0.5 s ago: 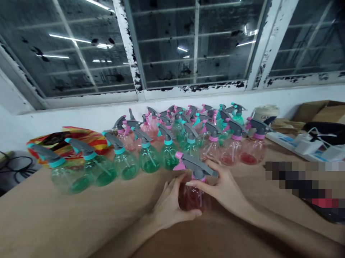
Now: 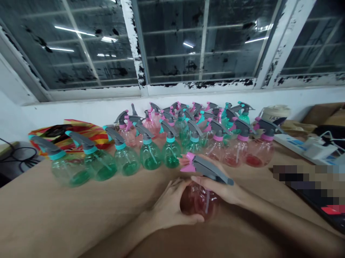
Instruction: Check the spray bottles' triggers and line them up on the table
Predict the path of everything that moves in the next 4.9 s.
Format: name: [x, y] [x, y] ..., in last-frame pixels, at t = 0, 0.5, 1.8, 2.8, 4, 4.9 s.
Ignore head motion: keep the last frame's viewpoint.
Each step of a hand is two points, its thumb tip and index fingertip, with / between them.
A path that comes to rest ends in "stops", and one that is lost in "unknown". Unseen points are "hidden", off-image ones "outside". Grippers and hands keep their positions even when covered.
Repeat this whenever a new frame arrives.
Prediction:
pink spray bottle with grey and pink trigger head: [201, 191] [209, 184] [210, 176] stops
left hand: [203, 223]/[197, 180] [198, 223]/[192, 174] [196, 218]/[192, 178] [194, 211]/[191, 178] [193, 210]/[191, 181] [192, 210]/[192, 183]
right hand: [194, 179]/[186, 164] [196, 172]/[193, 170] [199, 163]/[193, 159] [200, 165]/[198, 162] stops

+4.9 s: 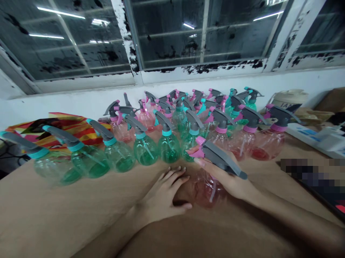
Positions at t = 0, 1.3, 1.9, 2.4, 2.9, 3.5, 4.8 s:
pink spray bottle with grey and pink trigger head: [211, 177] [211, 178] [210, 178] [212, 182] [210, 188] [264, 207] [314, 127]
left hand: [190, 209]/[190, 179] [191, 209]/[190, 179] [190, 209]/[190, 179] [190, 208]/[189, 179] [190, 209]/[190, 180] [188, 202]/[188, 178] [182, 196]/[187, 176]
right hand: [198, 162]/[196, 159] [197, 165]/[194, 162] [196, 164]/[191, 160] [197, 168]/[194, 166] [201, 183]/[199, 167] [244, 183]/[236, 167] [303, 127]/[300, 124]

